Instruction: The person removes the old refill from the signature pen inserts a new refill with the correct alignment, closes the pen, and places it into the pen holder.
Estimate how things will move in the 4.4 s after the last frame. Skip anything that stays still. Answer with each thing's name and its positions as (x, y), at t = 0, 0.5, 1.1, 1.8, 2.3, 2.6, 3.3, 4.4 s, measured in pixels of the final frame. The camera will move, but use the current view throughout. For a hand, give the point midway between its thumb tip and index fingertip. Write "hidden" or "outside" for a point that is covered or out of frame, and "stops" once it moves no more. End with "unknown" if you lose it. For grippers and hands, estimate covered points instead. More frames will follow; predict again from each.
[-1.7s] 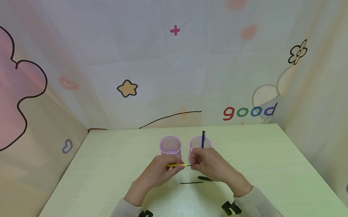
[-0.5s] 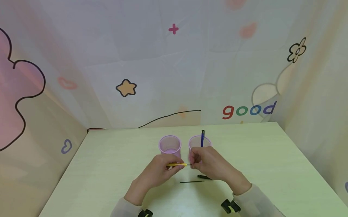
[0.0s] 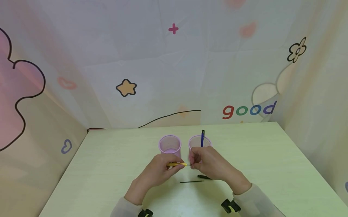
right hand: (193, 162) (193, 162) (193, 162) (192, 163) (193, 161) (197, 163) (204, 168) (207, 171)

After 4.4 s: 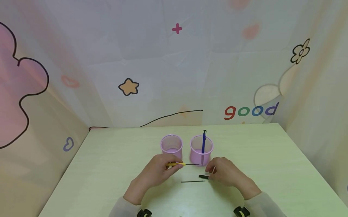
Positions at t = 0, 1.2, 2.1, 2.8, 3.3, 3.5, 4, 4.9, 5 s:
black pen grip section: (206, 177) (206, 177) (208, 173) (208, 171) (207, 167) (207, 166) (208, 165) (204, 165) (204, 165)
right hand: (208, 171) (207, 174) (209, 171) (209, 168) (209, 165) (208, 165) stops

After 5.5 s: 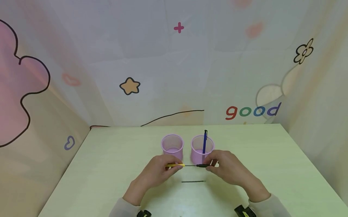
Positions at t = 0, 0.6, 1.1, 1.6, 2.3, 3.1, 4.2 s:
black pen grip section: (204, 166) (201, 166) (200, 165) (198, 166) stops
right hand: (206, 163) (203, 163) (201, 163) (199, 163) stops

